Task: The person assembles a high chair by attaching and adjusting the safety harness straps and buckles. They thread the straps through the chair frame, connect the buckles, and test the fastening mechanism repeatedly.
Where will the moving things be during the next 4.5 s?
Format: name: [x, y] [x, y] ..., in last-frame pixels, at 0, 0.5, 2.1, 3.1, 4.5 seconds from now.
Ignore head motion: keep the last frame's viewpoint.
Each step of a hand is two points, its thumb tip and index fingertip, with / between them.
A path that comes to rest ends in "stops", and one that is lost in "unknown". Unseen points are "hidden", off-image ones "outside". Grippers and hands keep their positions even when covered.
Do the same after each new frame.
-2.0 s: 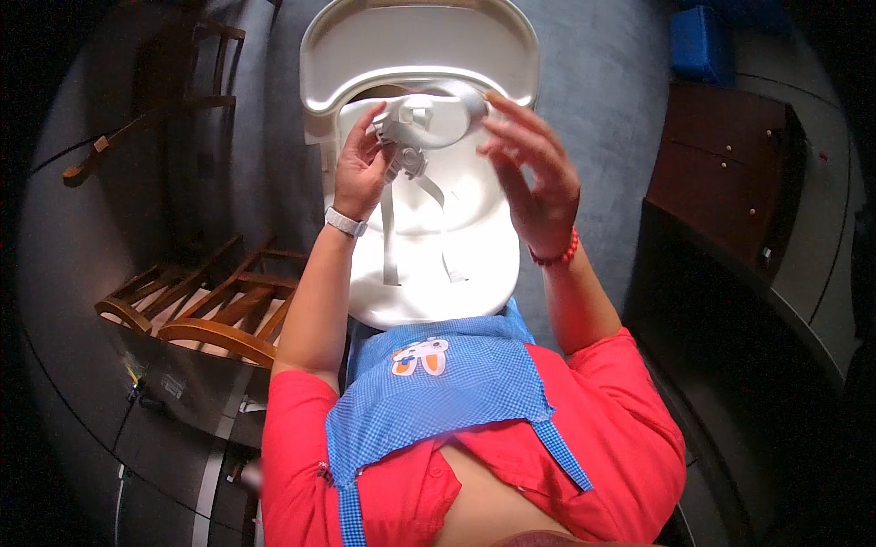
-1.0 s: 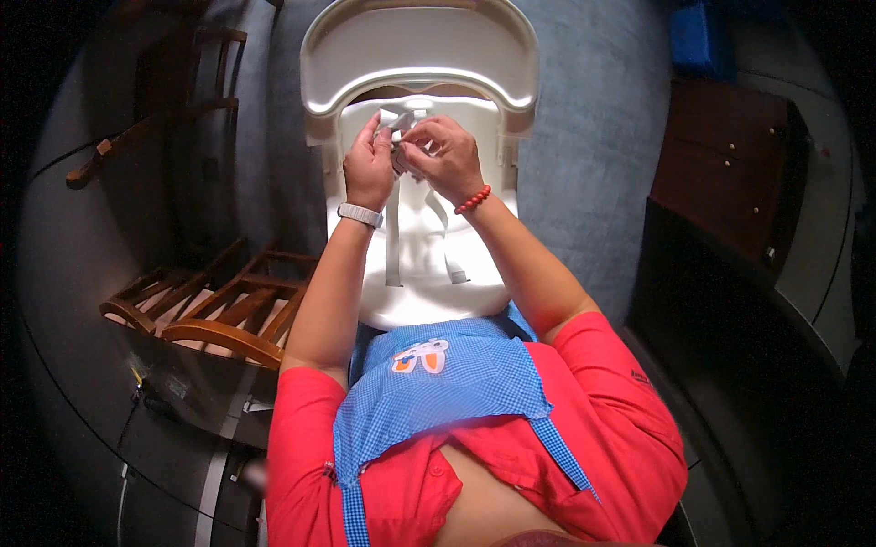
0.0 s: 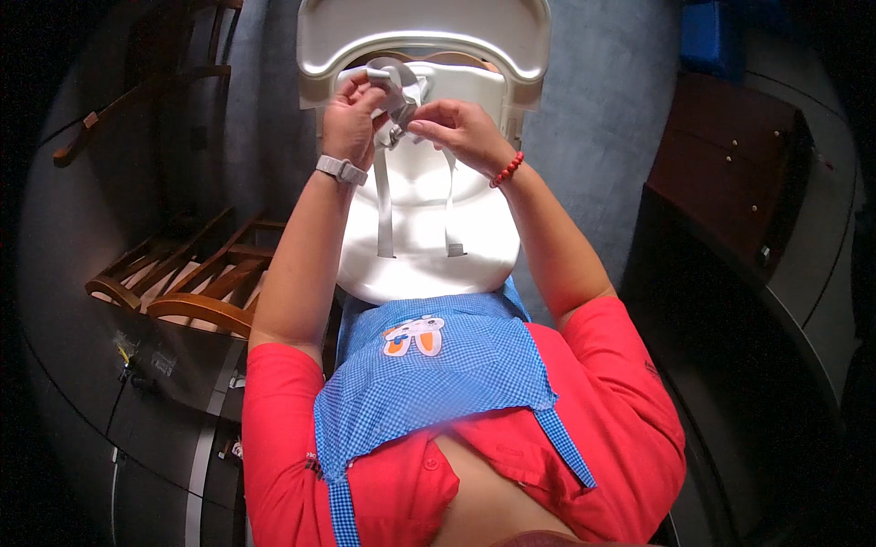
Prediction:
grey harness strap with central buckle: [402, 123] [426, 115] [426, 142] [440, 97] [440, 114]
grey harness strap with clip: [389, 88] [413, 81] [410, 106] [426, 90] [401, 105]
left hand: [383, 84]/[382, 76] [383, 94]/[392, 71] [387, 63]/[395, 57] [423, 51]/[459, 56] [368, 68]/[378, 55]
right hand: [416, 128]/[413, 123] [443, 121]/[442, 103] [456, 141]/[427, 137] [454, 75]/outside [513, 137]/[502, 103]

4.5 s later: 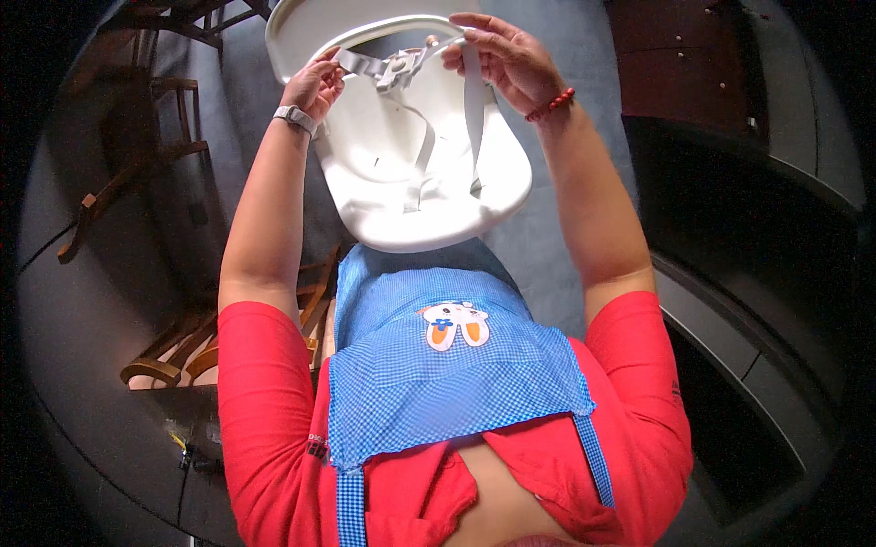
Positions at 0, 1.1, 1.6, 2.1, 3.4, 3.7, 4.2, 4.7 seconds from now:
grey harness strap with central buckle: [409, 64] [418, 51] [378, 44] [389, 27] [380, 83] [409, 108] [375, 99] hidden
grey harness strap with clip: [374, 68] [402, 65] [336, 56] [351, 33] [362, 81] [390, 91] [366, 86] hidden
left hand: [334, 60]/[339, 50] [390, 72]/[415, 84] [294, 57]/[318, 48] [317, 39]/[336, 26] [371, 51]/[373, 25] [391, 61]/[395, 38] [382, 71]/[379, 50] [403, 130]/[408, 112]
right hand: [472, 35]/[453, 23] [470, 35]/[453, 23] [475, 20]/[463, 13] [450, 33]/[442, 8] [564, 132]/[558, 118] [536, 203]/[531, 195] [510, 217]/[504, 212] [443, 204]/[434, 198]

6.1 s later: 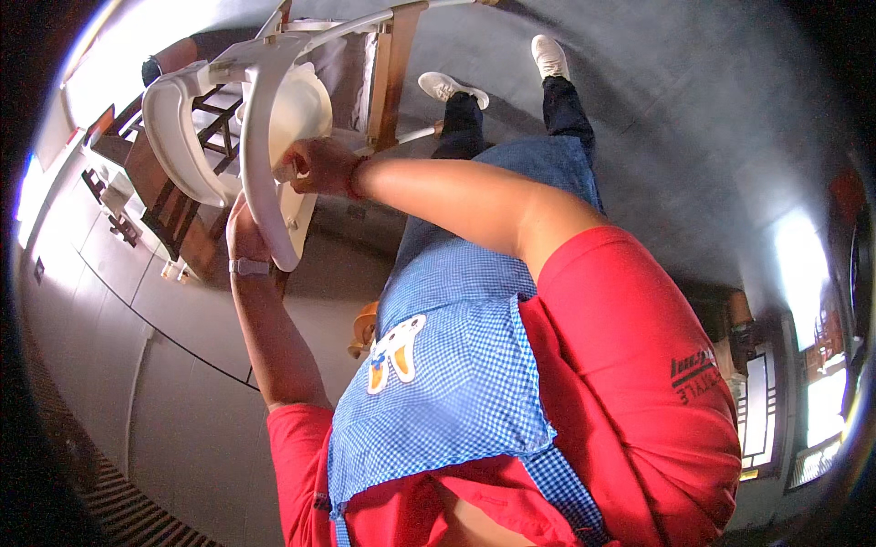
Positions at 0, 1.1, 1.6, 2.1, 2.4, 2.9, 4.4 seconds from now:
grey harness strap with clip: hidden hidden [180, 211] [176, 216] [179, 210] [181, 193] [188, 191]
left hand: [255, 194]/[263, 181] [256, 159]/[267, 156] [164, 254]/[163, 239] [174, 254]/[175, 254] [181, 242]/[178, 238] [178, 214]/[171, 209] [184, 202]/[181, 187]
right hand: [296, 188]/[291, 172] [300, 168]/[309, 178] [398, 119]/[402, 129] [400, 116]/[406, 126] [391, 119]/[396, 129] [277, 82]/[268, 73] [158, 161]/[170, 159]

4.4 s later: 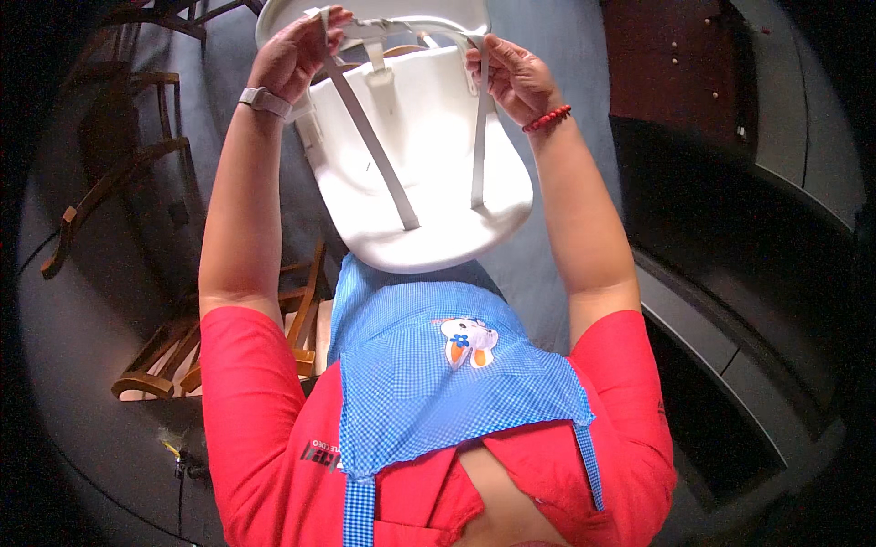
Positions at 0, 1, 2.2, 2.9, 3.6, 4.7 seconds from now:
grey harness strap with central buckle: [382, 25] [387, 14] [385, 67] [314, 102] [308, 129] [340, 122]
grey harness strap with clip: [335, 23] [339, 21] [349, 87] [286, 109] [291, 118] [322, 153]
left hand: [315, 17]/[338, 9] [339, 28]/[353, 24] [335, 81]/[328, 67] [249, 163]/[231, 142] [265, 176]/[249, 154] [289, 220]/[286, 188]
right hand: [491, 42]/[472, 47] [470, 11]/[451, 10] [444, 62]/[437, 61] [406, 73]/[402, 76] [390, 83]/[385, 83] [361, 106]/[363, 119]

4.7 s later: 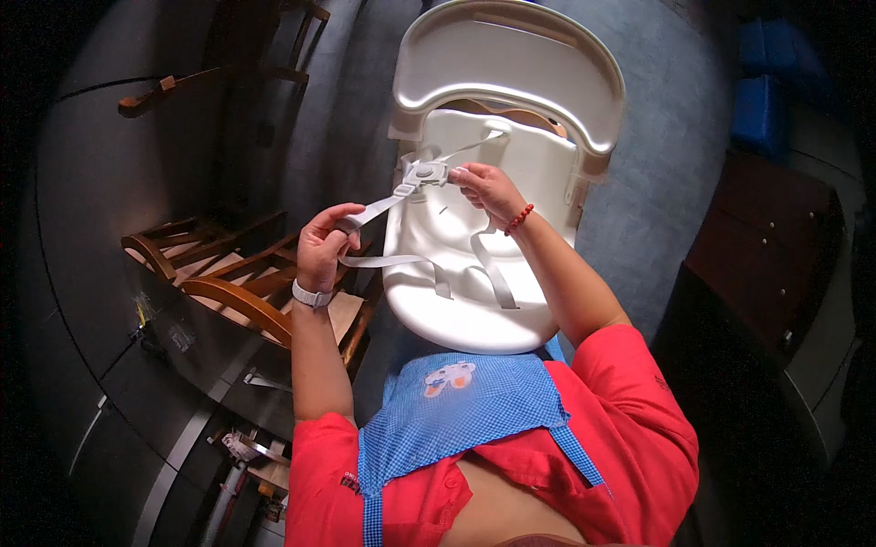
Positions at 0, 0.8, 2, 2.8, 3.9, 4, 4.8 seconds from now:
grey harness strap with central buckle: [430, 174] [508, 110] [541, 177] [506, 157] [529, 135] stops
grey harness strap with clip: [400, 193] [451, 111] [514, 164] [478, 147] [430, 117] [426, 119] [444, 138]
left hand: [343, 233]/[355, 205] [408, 132]/[416, 106] [532, 170]/[531, 171] [513, 158]/[508, 155] [411, 115]/[447, 98] [407, 115]/[443, 96] [433, 131]/[453, 136]
right hand: [456, 168]/[452, 180] [593, 94]/[581, 101] [561, 178]/[560, 175] [570, 172]/[572, 162] [534, 129]/[523, 132] [534, 125]/[522, 129] [539, 122]/[517, 122]

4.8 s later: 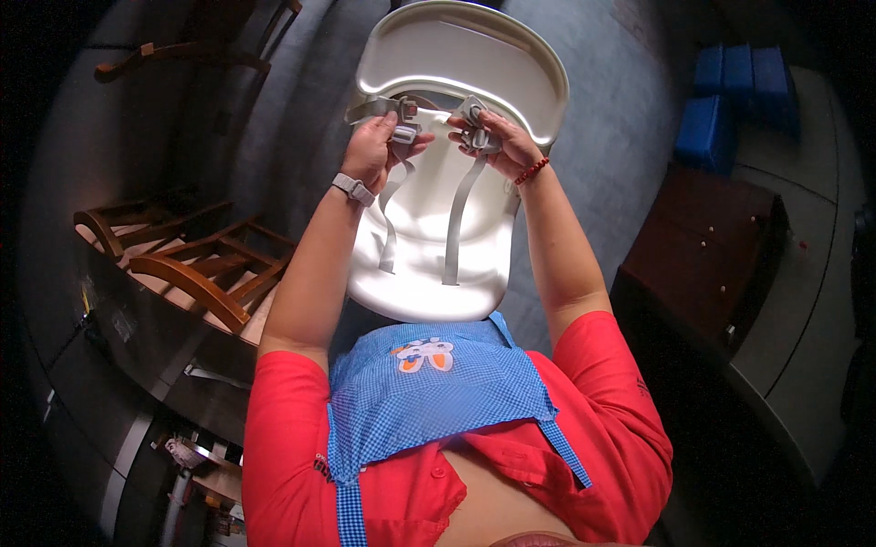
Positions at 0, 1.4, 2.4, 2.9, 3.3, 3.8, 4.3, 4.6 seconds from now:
grey harness strap with central buckle: [475, 123] [481, 136] [487, 153] [492, 160] [487, 161] [483, 168] [496, 164] [496, 125]
grey harness strap with clip: [400, 119] [430, 133] [437, 148] [436, 152] [437, 153] [436, 156] [367, 119] [285, 102]
left hand: [391, 112]/[408, 118] [433, 140]/[435, 136] [436, 164]/[437, 153] [443, 172]/[442, 148] [442, 174]/[442, 145] [444, 173]/[441, 145] [375, 133]/[378, 112] [281, 111]/[288, 91]
right hand: [486, 112]/[467, 111] [491, 122]/[467, 120] [502, 139]/[477, 136] [507, 147]/[486, 148] [502, 149]/[481, 152] [497, 157]/[476, 156] [504, 157]/[491, 161] [501, 117]/[489, 116]

